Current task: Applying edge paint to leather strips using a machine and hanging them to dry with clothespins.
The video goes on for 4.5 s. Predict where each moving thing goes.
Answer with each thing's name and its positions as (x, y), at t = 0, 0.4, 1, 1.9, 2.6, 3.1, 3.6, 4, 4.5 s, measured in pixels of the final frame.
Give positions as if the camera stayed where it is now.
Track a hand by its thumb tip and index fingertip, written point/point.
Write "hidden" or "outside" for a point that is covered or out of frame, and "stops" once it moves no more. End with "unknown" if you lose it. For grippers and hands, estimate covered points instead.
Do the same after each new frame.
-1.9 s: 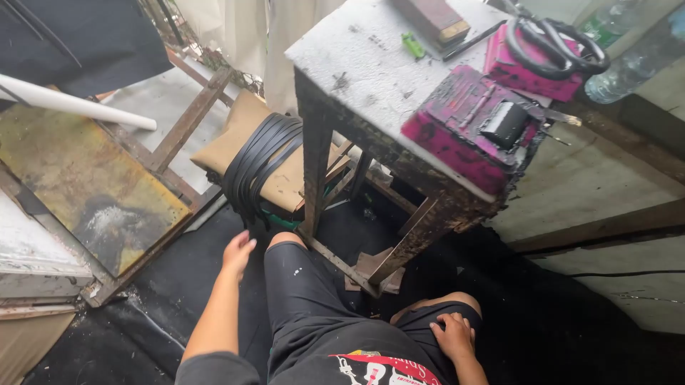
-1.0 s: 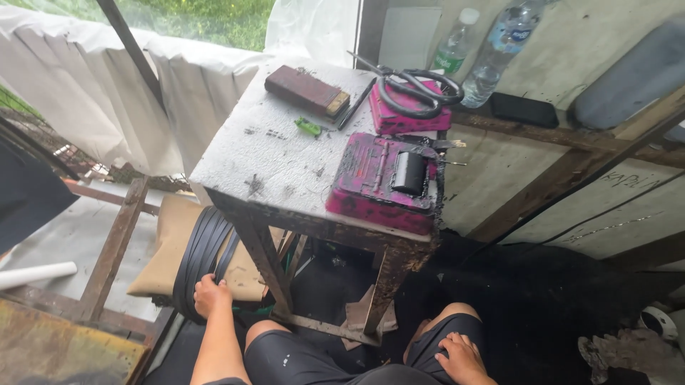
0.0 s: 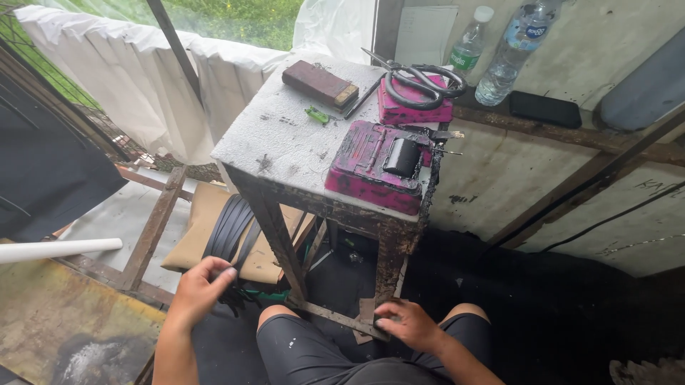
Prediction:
black leather strip: (227, 287) (315, 353) (322, 320) (416, 249) (421, 271) (429, 320) (279, 340) (233, 328) (347, 349)
left hand: (232, 272)/(231, 273) (317, 351)/(317, 351) (211, 306)/(211, 310) (350, 266)/(356, 252) (360, 295)/(371, 275) (385, 344)/(396, 334) (239, 330)/(235, 313) (78, 316)/(83, 317) (239, 319)/(231, 309)
right hand: (379, 322)/(374, 315) (324, 367)/(323, 362) (434, 348)/(429, 348) (496, 265)/(490, 226) (505, 257)/(501, 239) (474, 314)/(468, 283) (343, 376)/(319, 351) (404, 348)/(384, 335) (427, 352)/(447, 360)

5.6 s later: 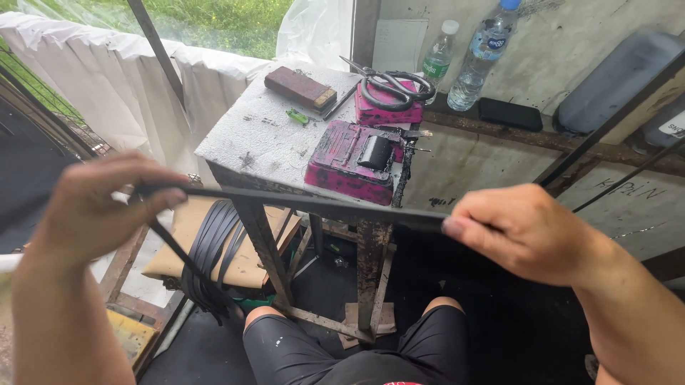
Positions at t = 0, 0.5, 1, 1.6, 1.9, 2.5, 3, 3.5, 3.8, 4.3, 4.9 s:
black leather strip: (289, 200) (197, 31) (246, 33) (256, 68) (246, 79) (202, 86) (178, 123) (246, 126) (215, 132) (216, 134) (221, 132)
left hand: (183, 203)/(185, 185) (143, 44)/(127, 40) (192, 64)/(187, 66) (219, 83)/(222, 89) (206, 89)/(206, 90) (155, 97)/(155, 104) (136, 118)/(140, 131) (282, 137)/(283, 114) (331, 140)/(340, 133) (340, 143)/(346, 135) (354, 145)/(356, 139)
right hand: (452, 229)/(468, 240) (414, 144)/(403, 139) (393, 138)/(392, 122) (376, 135)/(373, 125) (376, 140)/(375, 124) (368, 136)/(352, 123) (358, 136)/(349, 134) (355, 138)/(348, 140) (360, 139)/(353, 144) (370, 141)/(362, 149) (402, 146)/(393, 151)

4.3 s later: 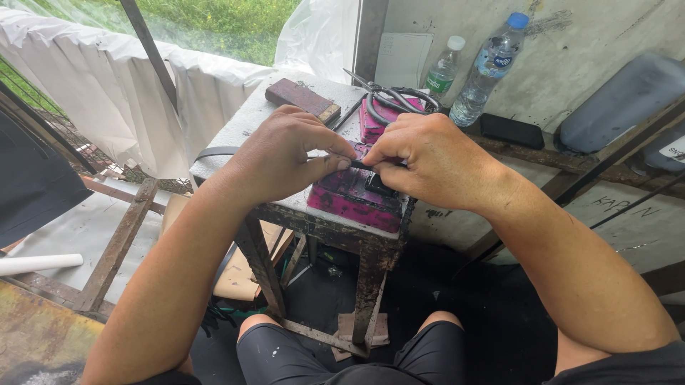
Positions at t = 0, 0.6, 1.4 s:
left hand: (345, 163)/(352, 155) (359, 165)/(362, 160) (359, 170)/(364, 164)
right hand: (377, 162)/(368, 170) (410, 168)/(400, 173) (491, 193)/(482, 196)

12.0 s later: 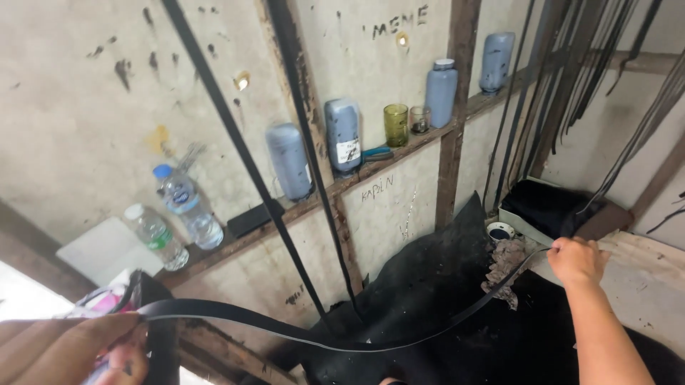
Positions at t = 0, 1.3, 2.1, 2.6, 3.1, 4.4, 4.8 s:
black leather strip: (348, 348) (619, 112) outside outside outside outside outside
left hand: (152, 374)/(149, 328) (614, 47)/(612, 49) outside outside outside outside outside
right hand: (555, 249)/(550, 254) (670, 68)/(682, 54) outside outside outside outside outside

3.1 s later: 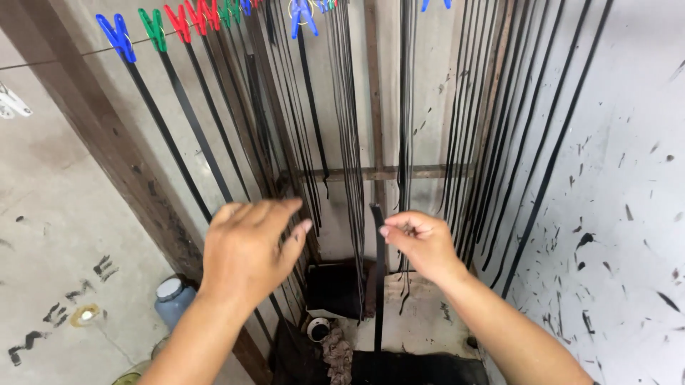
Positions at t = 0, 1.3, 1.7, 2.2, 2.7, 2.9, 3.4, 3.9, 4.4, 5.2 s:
black leather strip: (380, 289) (381, 175) (374, 163) (378, 153) (380, 146) (377, 145) (371, 145) (359, 144) (344, 152) (338, 153)
blue clothespin: (303, 18) (303, 18) (297, 3) (312, 2) (319, 3) (321, 4) (320, 7) (312, 4) (300, 4) (311, 2)
left hand: (307, 223)/(302, 204) (322, 38)/(278, 16) (300, 28)/outside (293, 1)/outside outside outside outside (275, 11)/outside (280, 29)/outside (287, 32)/outside
right hand: (383, 230)/(382, 221) (378, 98)/(378, 95) (370, 84)/(370, 81) (372, 56)/(368, 42) (370, 34)/(362, 25) (370, 34)/(359, 25) (365, 37)/(354, 28) (349, 52)/(335, 36) (333, 61)/(320, 38) (326, 60)/(320, 39)

